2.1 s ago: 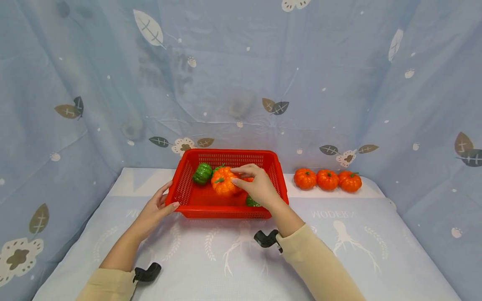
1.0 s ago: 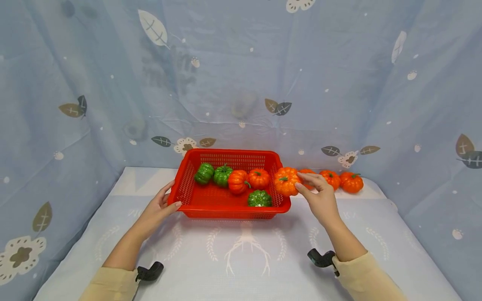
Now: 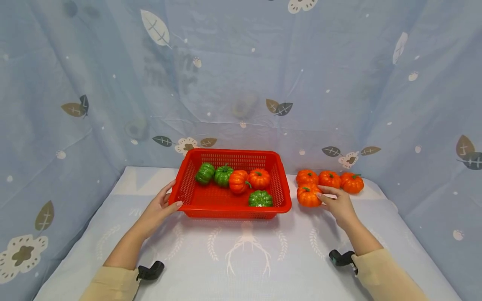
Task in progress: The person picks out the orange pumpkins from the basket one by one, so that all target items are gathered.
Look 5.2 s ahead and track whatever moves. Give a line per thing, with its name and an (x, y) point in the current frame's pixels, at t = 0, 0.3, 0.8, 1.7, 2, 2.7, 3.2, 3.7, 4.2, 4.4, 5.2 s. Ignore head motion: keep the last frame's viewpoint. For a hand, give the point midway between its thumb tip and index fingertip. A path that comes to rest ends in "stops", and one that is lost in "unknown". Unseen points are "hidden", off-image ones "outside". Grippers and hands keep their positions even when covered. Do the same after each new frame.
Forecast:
right hand: (316, 191) (319, 192) (322, 193) (319, 195) (320, 194) (313, 187) (293, 181) (269, 173) (244, 175) (240, 174) (236, 176)

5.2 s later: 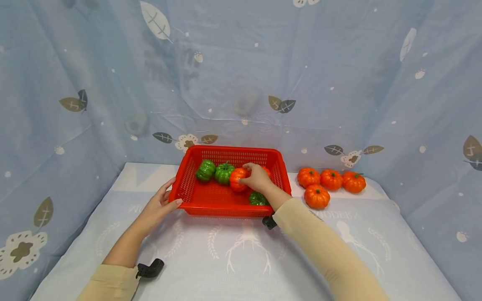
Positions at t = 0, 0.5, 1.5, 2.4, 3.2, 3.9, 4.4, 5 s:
orange pumpkin: (240, 180) (238, 181) (233, 186) (251, 176) (308, 174) (349, 187) (345, 197) (345, 198)
right hand: (237, 174) (234, 176) (231, 180) (254, 169) (314, 169) (354, 180) (350, 190) (351, 194)

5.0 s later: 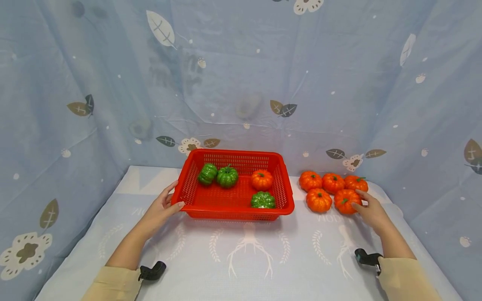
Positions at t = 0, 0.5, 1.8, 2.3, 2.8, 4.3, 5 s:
right hand: (353, 197) (354, 199) (353, 198) (333, 183) (296, 170) (255, 174) (255, 176)

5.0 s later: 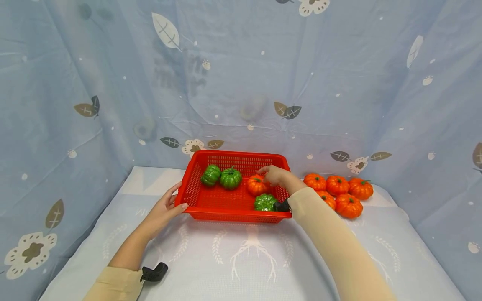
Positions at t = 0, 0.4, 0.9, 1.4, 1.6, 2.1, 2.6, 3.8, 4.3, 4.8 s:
orange pumpkin: (257, 185) (254, 187) (251, 189) (255, 183) (262, 178) (283, 177) (312, 186) (378, 202) (377, 205) (376, 209)
right hand: (258, 178) (256, 181) (254, 183) (257, 175) (263, 170) (285, 169) (315, 179) (385, 198) unknown

